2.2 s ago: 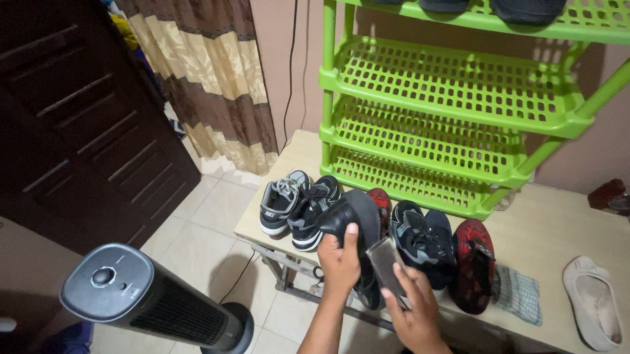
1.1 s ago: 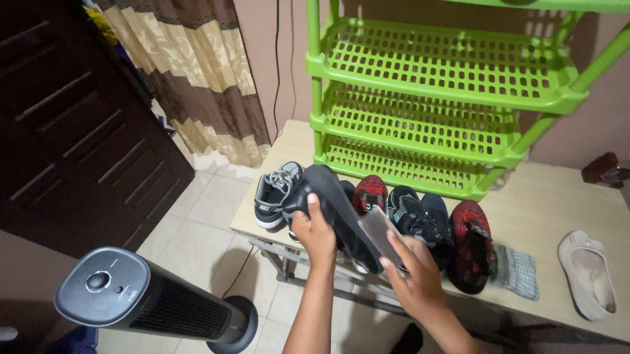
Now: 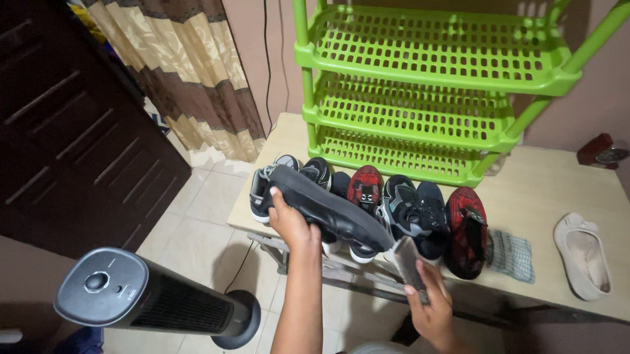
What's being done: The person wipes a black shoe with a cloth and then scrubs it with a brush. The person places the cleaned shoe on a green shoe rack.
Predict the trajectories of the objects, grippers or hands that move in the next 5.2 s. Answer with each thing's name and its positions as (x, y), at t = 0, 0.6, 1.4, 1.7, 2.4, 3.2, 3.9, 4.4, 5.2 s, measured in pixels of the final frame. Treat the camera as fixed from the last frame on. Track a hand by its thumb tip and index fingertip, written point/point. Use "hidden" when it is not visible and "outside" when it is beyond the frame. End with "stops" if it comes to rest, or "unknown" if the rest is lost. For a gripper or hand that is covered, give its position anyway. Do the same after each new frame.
black leather sneaker: (328, 210) (370, 220) (353, 212) (357, 217) (362, 229) (343, 225) (358, 220) (362, 222) (395, 227)
shoe brush with white bristles: (409, 265) (445, 214) (436, 218) (424, 185) (407, 203) (419, 219) (419, 208) (415, 219) (451, 196)
left hand: (273, 191)/(285, 189) (346, 230)/(349, 208) (340, 226)/(335, 204) (346, 231)/(344, 209) (362, 242)/(355, 222) (337, 235)/(329, 218) (348, 236)/(344, 215) (350, 239)/(355, 222) (398, 267)/(401, 248)
right hand: (407, 285)/(418, 263) (445, 243)/(459, 216) (442, 244)/(448, 216) (431, 213)/(440, 184) (416, 225)/(415, 199) (419, 244)/(427, 217) (413, 235)/(434, 215) (402, 244)/(425, 226) (442, 208)/(455, 190)

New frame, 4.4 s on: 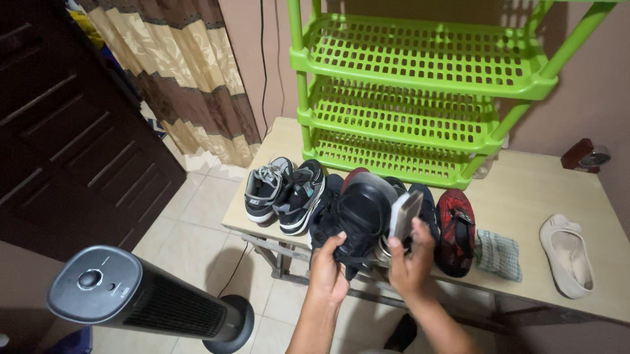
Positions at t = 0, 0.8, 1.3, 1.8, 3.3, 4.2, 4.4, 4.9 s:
black leather sneaker: (354, 220) (386, 224) (389, 223) (382, 228) (364, 215) (389, 222) (387, 225) (372, 213)
shoe brush with white bristles: (405, 216) (439, 194) (446, 190) (436, 194) (401, 258) (423, 235) (418, 187) (412, 195)
left hand: (343, 236)/(347, 221) (389, 263)/(392, 245) (364, 251)/(367, 245) (384, 263)/(383, 240) (348, 235)/(362, 206) (362, 231)/(383, 208) (362, 231)/(384, 217) (347, 216)/(370, 203)
right hand: (392, 241)/(414, 223) (430, 205)/(443, 189) (434, 200)/(451, 187) (425, 205)/(446, 191) (400, 278)/(410, 253) (419, 255)/(432, 233) (417, 206)/(427, 182) (411, 218)/(421, 192)

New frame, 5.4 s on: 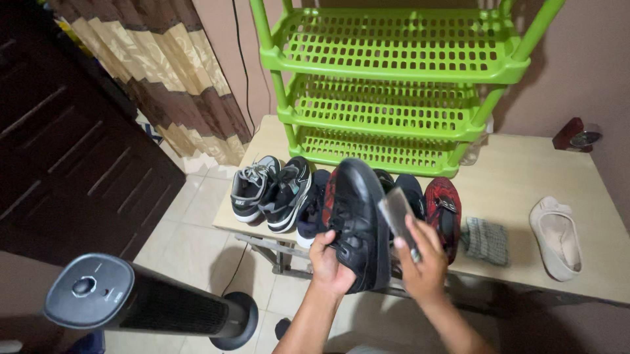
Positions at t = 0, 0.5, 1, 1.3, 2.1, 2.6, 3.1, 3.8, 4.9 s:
black leather sneaker: (357, 224) (375, 241) (365, 236) (365, 233) (342, 220) (326, 220) (337, 223) (344, 234) (363, 239)
shoe brush with white bristles: (399, 219) (404, 199) (400, 224) (382, 171) (383, 198) (380, 275) (391, 290) (394, 255) (404, 260)
left hand: (330, 233)/(358, 219) (339, 242)/(365, 226) (338, 241)/(364, 227) (355, 261)/(369, 235) (309, 226)/(335, 208) (291, 229)/(314, 208) (299, 229)/(325, 205) (302, 233)/(329, 211) (311, 225)/(345, 208)
right hand: (399, 240)/(408, 217) (401, 222)/(409, 194) (396, 246)/(407, 223) (390, 189)/(390, 164) (383, 219)/(392, 195) (382, 298)/(390, 272) (389, 310)/(398, 281) (395, 281)/(402, 251) (404, 283)/(411, 255)

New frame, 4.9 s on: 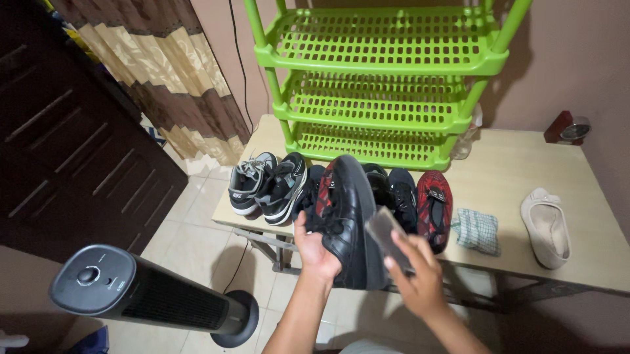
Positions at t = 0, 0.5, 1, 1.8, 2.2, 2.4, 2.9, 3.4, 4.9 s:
black leather sneaker: (350, 222) (359, 222) (374, 233) (331, 206) (348, 208) (332, 203) (324, 193) (309, 185) (313, 188)
shoe brush with white bristles: (389, 239) (395, 227) (382, 160) (387, 266) (386, 219) (386, 250) (365, 208) (362, 219) (369, 203)
left hand: (301, 210)/(333, 193) (312, 210)/(341, 193) (328, 228)/(370, 224) (287, 207)/(317, 186) (304, 211)/(330, 187) (287, 206)/(311, 179) (283, 195)/(305, 173) (270, 188)/(299, 163) (299, 182)/(314, 166)
right hand: (389, 261)/(395, 234) (396, 245)/(403, 222) (391, 166)/(389, 147) (384, 286)/(392, 260) (381, 239)/(393, 213) (381, 270)/(392, 244) (360, 229)/(370, 205) (355, 237)/(365, 215) (364, 224)/(375, 206)

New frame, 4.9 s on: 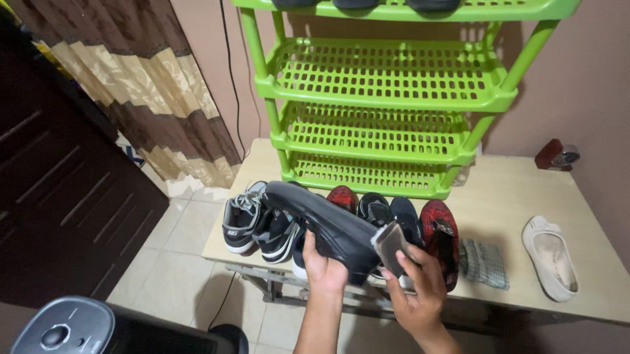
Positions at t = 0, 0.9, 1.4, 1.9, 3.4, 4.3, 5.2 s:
black leather sneaker: (325, 228) (338, 239) (344, 241) (350, 242) (365, 237) (367, 246) (358, 242)
shoe brush with white bristles: (393, 251) (391, 267) (400, 266) (407, 265) (424, 259) (408, 250) (398, 234)
left hand: (309, 222)/(326, 203) (317, 226)/(329, 213) (325, 227)/(337, 212) (329, 233)/(342, 221) (386, 248)/(369, 228) (341, 248)/(355, 219) (326, 239)/(346, 220)
right hand: (387, 272)/(401, 256) (382, 282)/(399, 271) (391, 283)/(409, 272) (398, 284)/(416, 274) (414, 280)/(433, 266) (396, 266)/(421, 259) (397, 255)/(405, 236)

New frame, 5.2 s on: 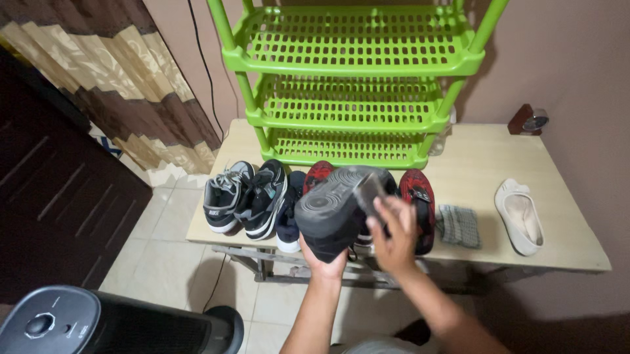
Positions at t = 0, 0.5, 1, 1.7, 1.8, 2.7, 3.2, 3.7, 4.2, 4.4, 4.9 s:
black leather sneaker: (335, 210) (334, 206) (335, 209) (334, 213) (332, 215) (341, 216) (335, 207) (346, 212) (347, 203) (336, 203) (351, 200)
shoe brush with white bristles: (372, 200) (386, 195) (387, 195) (401, 204) (393, 237) (349, 170) (371, 234) (342, 150) (341, 137) (349, 154) (341, 138)
left hand: (304, 210)/(322, 190) (292, 214)/(316, 192) (300, 214)/(317, 194) (310, 234)/(334, 206) (326, 239)/(340, 209) (349, 262)/(337, 207) (340, 246)/(343, 213) (358, 263)/(351, 217) (367, 257)/(367, 230) (360, 251)/(354, 212) (375, 250)/(371, 229)
right hand: (372, 219)/(378, 200) (381, 215)/(388, 196) (383, 211)/(392, 195) (410, 226)/(414, 203) (409, 263)/(408, 236) (355, 188)/(352, 164) (383, 261)/(378, 236) (349, 165)/(342, 146) (346, 145)/(343, 132) (353, 167)/(349, 149) (345, 155)/(344, 134)

